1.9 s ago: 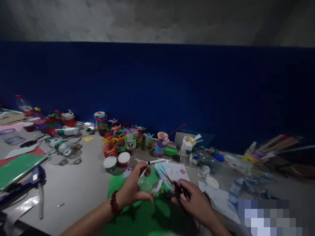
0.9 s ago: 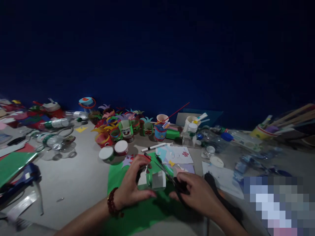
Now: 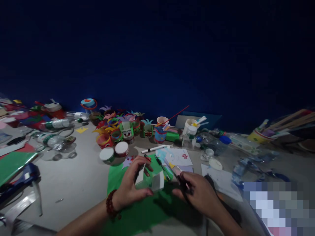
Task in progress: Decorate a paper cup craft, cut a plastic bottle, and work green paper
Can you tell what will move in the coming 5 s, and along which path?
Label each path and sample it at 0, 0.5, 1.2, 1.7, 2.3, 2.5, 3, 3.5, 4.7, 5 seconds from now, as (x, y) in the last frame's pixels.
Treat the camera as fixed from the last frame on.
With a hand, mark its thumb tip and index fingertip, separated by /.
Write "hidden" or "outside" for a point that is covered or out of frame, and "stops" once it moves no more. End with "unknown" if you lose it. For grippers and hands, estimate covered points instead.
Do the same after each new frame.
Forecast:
black-handled scissors: (180, 180) (176, 184) (180, 182) (178, 189) (183, 184) (178, 189) (179, 190) (178, 193) (175, 197) (176, 197)
cut clear plastic bottle piece with label: (151, 180) (153, 184) (151, 183) (154, 193) (152, 192) (153, 195) (153, 194) (152, 197) (152, 206) (153, 206)
left hand: (152, 198)/(151, 166) (153, 202)/(155, 170) (146, 194)/(153, 166) (147, 203)/(159, 177) (141, 195)/(156, 176) (142, 195)/(156, 179) (145, 187)/(158, 181) (144, 186)/(159, 184) (146, 185)/(161, 198) (145, 187)/(162, 197)
right hand: (173, 187)/(185, 190) (174, 200)/(189, 198) (172, 190)/(188, 193) (174, 202)/(190, 200) (176, 197)/(196, 195) (174, 212)/(190, 200) (174, 204)/(195, 199) (173, 217)/(190, 205) (170, 220)/(186, 206) (170, 210)/(188, 205)

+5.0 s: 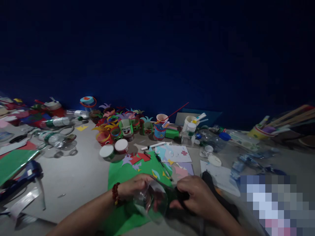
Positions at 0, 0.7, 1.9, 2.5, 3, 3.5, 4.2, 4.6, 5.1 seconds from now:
black-handled scissors: (174, 192) (176, 180) (178, 187) (177, 189) (177, 187) (177, 188) (174, 188) (173, 187) (179, 175)
cut clear plastic bottle piece with label: (151, 200) (161, 193) (155, 189) (156, 192) (154, 192) (152, 194) (150, 196) (151, 196) (149, 189)
left hand: (144, 181)/(160, 192) (157, 190)/(166, 182) (146, 196)/(159, 174) (149, 201)/(162, 184) (145, 191)/(163, 183) unknown
right hand: (168, 204)/(186, 199) (173, 185)/(180, 189) (175, 198)/(188, 196) (173, 202)/(187, 198) (169, 196)/(188, 198) (168, 202)/(186, 199) (166, 199)/(184, 198) (171, 191)/(186, 196) (170, 185)/(177, 185)

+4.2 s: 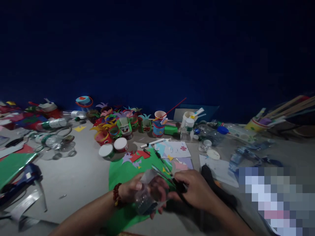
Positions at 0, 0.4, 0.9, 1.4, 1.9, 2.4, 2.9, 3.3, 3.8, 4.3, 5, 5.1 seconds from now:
black-handled scissors: (174, 183) (173, 181) (179, 170) (177, 167) (176, 166) (179, 165) (179, 164) (178, 165) stops
cut clear plastic bottle piece with label: (150, 192) (151, 192) (149, 185) (148, 166) (149, 163) (146, 161) (144, 163) (142, 170) (141, 175) (146, 174) (150, 170) (150, 168)
left hand: (141, 187)/(166, 188) (143, 183)/(164, 187) (137, 173)/(159, 173) (139, 166)/(153, 160) (140, 158)/(152, 157) (142, 165)/(149, 154) (135, 159)/(147, 158) (132, 163)/(153, 160) (129, 172)/(152, 165) (141, 179)/(155, 156) (154, 185)/(151, 157) (153, 180)/(152, 156)
right hand: (166, 194)/(184, 191) (171, 186)/(186, 189) (170, 180)/(177, 180) (171, 175)/(177, 177) (175, 172)/(182, 177) (175, 168)/(185, 173) (173, 169)/(181, 173) (172, 170)/(177, 172) (172, 173)/(176, 175) (172, 173)/(176, 175) (172, 170)/(177, 173) (172, 171)/(179, 175)

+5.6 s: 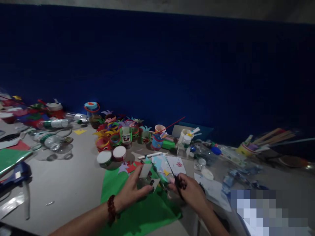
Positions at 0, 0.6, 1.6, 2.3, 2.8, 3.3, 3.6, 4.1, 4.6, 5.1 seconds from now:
black-handled scissors: (176, 180) (179, 181) (174, 169) (174, 167) hidden hidden hidden (174, 165) stops
cut clear plastic bottle piece with label: (148, 178) (140, 176) (142, 173) (141, 173) (153, 193) (146, 176) (143, 172) (152, 174) (153, 182) (151, 178)
left hand: (149, 186)/(146, 166) (135, 166)/(148, 174) (140, 168)/(144, 169) (137, 168)/(144, 165) (151, 208)/(158, 181) (145, 184)/(147, 166) (143, 171)/(143, 163) (148, 181)/(149, 163) (147, 196)/(152, 171) (150, 190)/(149, 167)
right hand: (171, 184)/(180, 188) (175, 182)/(183, 184) (177, 174)/(177, 171) (176, 168)/(176, 169) (161, 161)/(159, 159) (156, 157)/(154, 156) (157, 156)/(155, 155) (149, 184)/(155, 161) (149, 194)/(156, 165) (155, 189)/(156, 165)

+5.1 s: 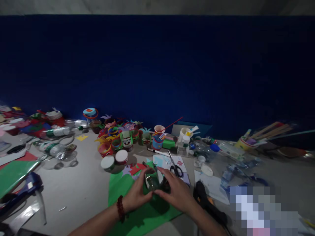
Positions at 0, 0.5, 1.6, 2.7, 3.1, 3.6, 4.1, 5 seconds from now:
cut clear plastic bottle piece with label: (154, 180) (146, 174) (143, 147) (150, 171) (156, 180) (160, 179) (159, 181) (142, 147)
left hand: (153, 191)/(151, 169) (149, 179)/(144, 166) (141, 154)/(145, 139) (145, 179)/(148, 157) (146, 146)/(149, 140) (150, 139)/(149, 134) (150, 138)/(150, 136) (141, 150)/(143, 150)
right hand: (157, 190)/(157, 167) (164, 174)/(163, 167) (165, 181)/(163, 172) (159, 185)/(153, 169) (164, 186)/(162, 188) (167, 187)/(165, 188) (166, 188)/(164, 189) (165, 187)/(160, 175)

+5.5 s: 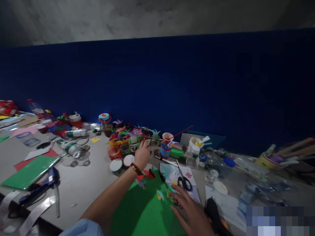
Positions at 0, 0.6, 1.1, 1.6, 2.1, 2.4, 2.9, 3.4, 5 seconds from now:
left hand: (148, 149)/(151, 149) (146, 182)/(147, 181) (148, 176)/(154, 171) (147, 164)/(151, 161) (138, 198)/(144, 189) (152, 225)/(162, 200) (148, 228)/(158, 199) (149, 216)/(156, 187) (151, 200)/(155, 205)
right hand: (174, 206)/(169, 196) (172, 211)/(167, 205) (165, 221)/(161, 209) (166, 222)/(161, 210) (166, 216)/(162, 206) (166, 215)/(161, 204) (167, 218)/(162, 205) (167, 219)/(162, 205) (177, 161)/(179, 157)

